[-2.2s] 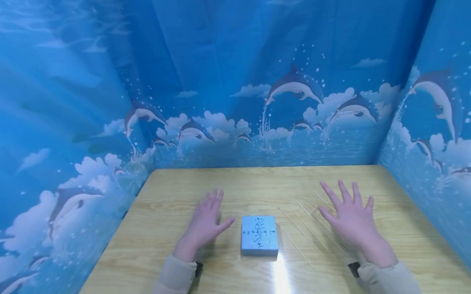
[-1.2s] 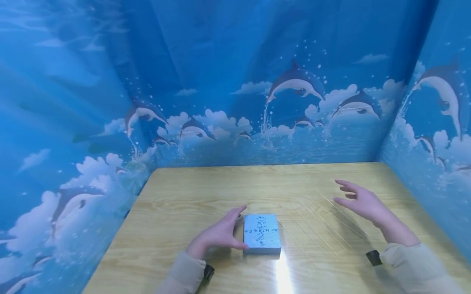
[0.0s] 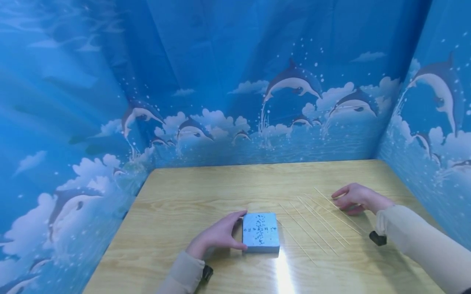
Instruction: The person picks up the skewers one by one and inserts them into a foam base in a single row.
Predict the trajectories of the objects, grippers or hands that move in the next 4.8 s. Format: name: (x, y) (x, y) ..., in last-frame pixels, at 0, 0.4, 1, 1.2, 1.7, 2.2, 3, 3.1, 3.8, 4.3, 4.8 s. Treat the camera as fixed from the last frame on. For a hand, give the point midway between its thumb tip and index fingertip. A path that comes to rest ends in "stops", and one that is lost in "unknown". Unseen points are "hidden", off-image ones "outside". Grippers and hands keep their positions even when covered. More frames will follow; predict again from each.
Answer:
thin bamboo skewer: (339, 210) (339, 209) (339, 209) (338, 208) (339, 209) (338, 207) (320, 187) (316, 185) (294, 176) (268, 189) (246, 204)
right hand: (335, 201) (334, 203) (333, 205) (334, 205) (334, 206) (334, 203) (315, 179) (312, 177) (292, 177) (268, 191) (246, 203)

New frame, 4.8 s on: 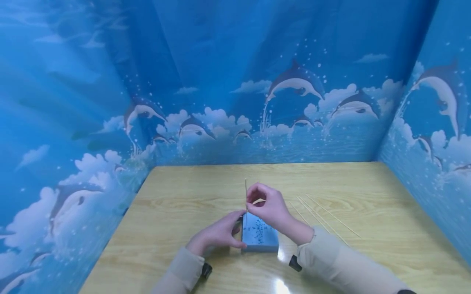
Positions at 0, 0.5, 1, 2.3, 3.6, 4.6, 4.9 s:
right hand: (246, 202) (244, 204) (242, 209) (242, 211) (287, 187) (314, 185) (319, 191)

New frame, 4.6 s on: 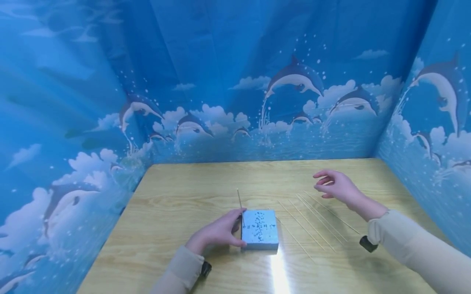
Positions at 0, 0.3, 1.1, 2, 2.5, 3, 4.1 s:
thin bamboo skewer: (332, 213) (332, 213) (332, 213) (332, 212) (331, 213) (328, 210) (324, 202)
right hand: (313, 182) (319, 188) (322, 200) (321, 205) (322, 207) (323, 207) (316, 192)

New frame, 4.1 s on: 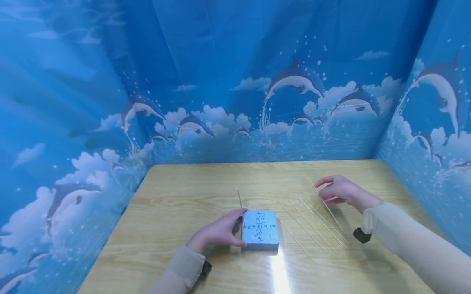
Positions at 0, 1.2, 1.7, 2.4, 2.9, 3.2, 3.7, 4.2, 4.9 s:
thin bamboo skewer: (324, 203) (287, 184) (268, 191) (251, 201) (250, 202) (247, 206) stops
right hand: (316, 192) (286, 183) (268, 188) (251, 198) (249, 199) (247, 204) (244, 207) (245, 207) (259, 200)

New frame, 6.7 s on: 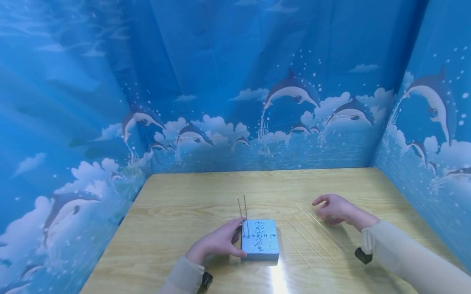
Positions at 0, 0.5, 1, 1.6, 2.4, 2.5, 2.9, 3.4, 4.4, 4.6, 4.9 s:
thin bamboo skewer: (322, 228) (322, 228) (322, 228) (322, 227) (322, 226) (322, 226) (326, 225) (323, 211) (301, 187) (295, 187) (286, 193)
right hand: (316, 210) (316, 216) (316, 219) (316, 222) (318, 221) (318, 221) (319, 219) (318, 206) (299, 188) (294, 189) (286, 193)

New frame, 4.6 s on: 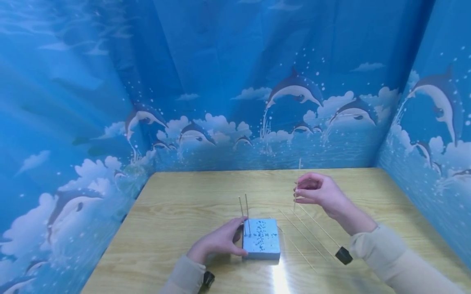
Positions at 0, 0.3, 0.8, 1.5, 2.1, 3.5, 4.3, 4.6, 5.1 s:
thin bamboo skewer: (297, 187) (288, 192) (268, 201) (258, 207) (257, 209) (255, 215) stops
right hand: (296, 189) (287, 192) (268, 201) (258, 208) (256, 210) (255, 216) (256, 214) (271, 208) (303, 206)

